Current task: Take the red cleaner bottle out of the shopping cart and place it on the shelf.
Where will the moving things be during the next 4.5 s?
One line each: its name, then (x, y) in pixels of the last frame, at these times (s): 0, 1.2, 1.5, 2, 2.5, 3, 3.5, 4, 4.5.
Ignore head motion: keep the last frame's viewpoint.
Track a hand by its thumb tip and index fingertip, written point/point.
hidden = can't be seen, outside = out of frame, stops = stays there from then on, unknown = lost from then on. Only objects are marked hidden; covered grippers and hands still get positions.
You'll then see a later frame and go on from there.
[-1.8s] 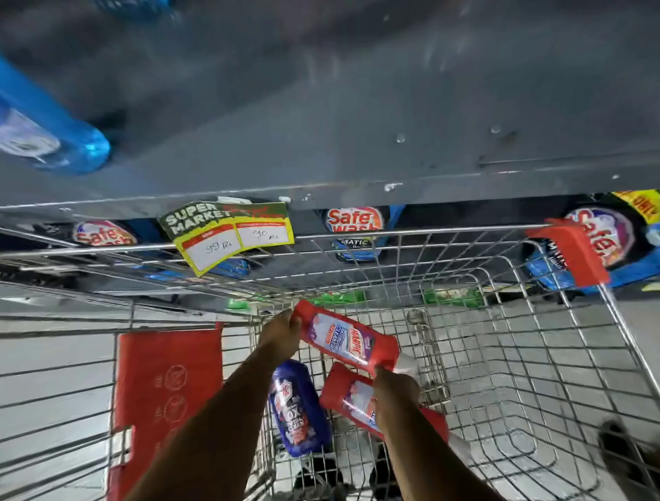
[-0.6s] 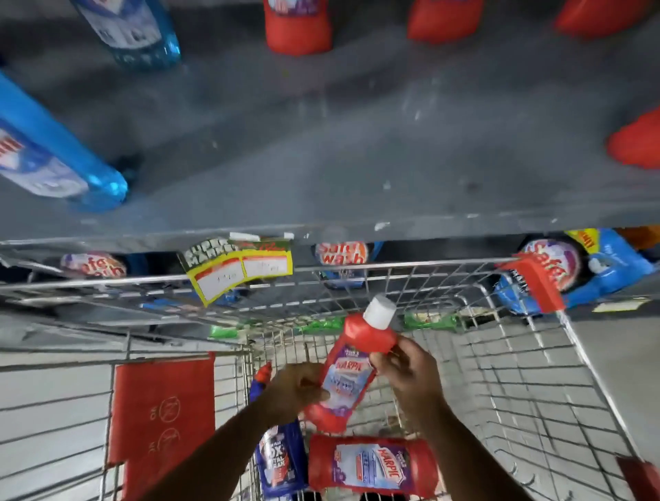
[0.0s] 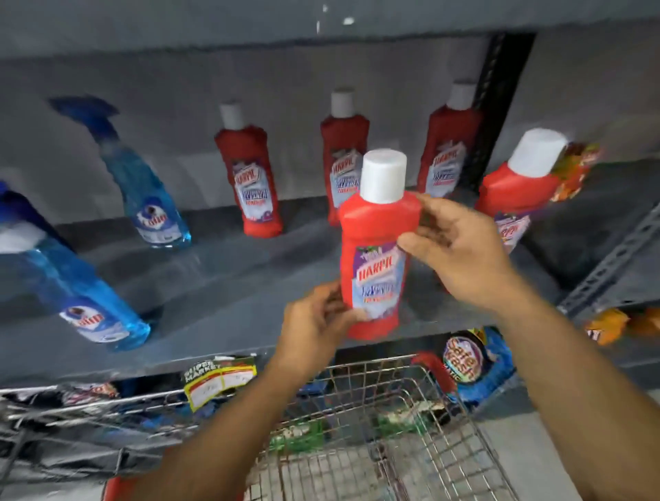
red Harpic cleaner bottle: (377, 258) (394, 228) stops
red Harpic cleaner bottle: hidden outside outside outside (321, 496) (280, 275) (280, 247) (285, 260) (285, 260)
left hand: (369, 316)/(368, 289) outside outside outside outside (264, 322)/(265, 291) (265, 285)/(263, 256) (252, 297)/(241, 271) outside
right hand: (397, 242)/(396, 195) outside outside outside (337, 488)/(337, 483) (300, 286)/(301, 258) (298, 252)/(304, 229) (306, 269)/(320, 234) outside

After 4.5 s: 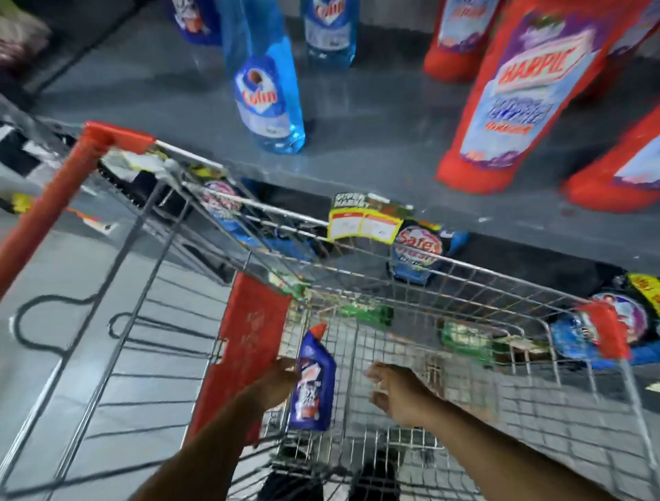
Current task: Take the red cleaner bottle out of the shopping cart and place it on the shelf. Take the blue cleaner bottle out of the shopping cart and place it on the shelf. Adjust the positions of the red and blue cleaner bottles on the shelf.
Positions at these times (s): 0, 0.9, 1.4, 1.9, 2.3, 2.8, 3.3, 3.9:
red Harpic cleaner bottle: (531, 93) (531, 93) (531, 93) (531, 93) (531, 93) (531, 93) (531, 93) (483, 74)
dark blue Harpic bottle with orange cap: (312, 382) (316, 378) (340, 343) (172, 135) (87, 9) (132, 46) (125, 43) (125, 43)
left hand: (326, 387)/(316, 382) (298, 409)/(303, 409) (309, 406)/(311, 388) (162, 232)/(167, 194) (91, 85)/(99, 60) (137, 118)/(142, 99) (134, 179)/(148, 148) (439, 147)/(453, 94)
right hand: (369, 390)/(368, 375) (326, 360)/(328, 362) (362, 337)/(358, 313) (176, 130)/(137, 42) outside (124, 27)/outside (419, 168)/(425, 130) (463, 159)/(492, 123)

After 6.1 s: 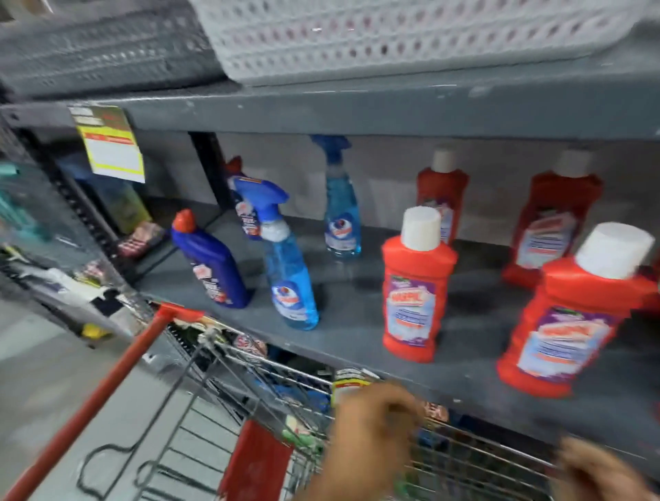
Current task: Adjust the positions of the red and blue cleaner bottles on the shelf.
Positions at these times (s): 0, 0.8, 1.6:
dark blue Harpic bottle with orange cap: (210, 264) (210, 264) (190, 259)
left hand: (401, 412)/(421, 406) (208, 316)/(218, 317) (170, 284)/(188, 260)
right hand: (472, 431)/(470, 391) (270, 321)/(284, 304) (202, 290)/(220, 264)

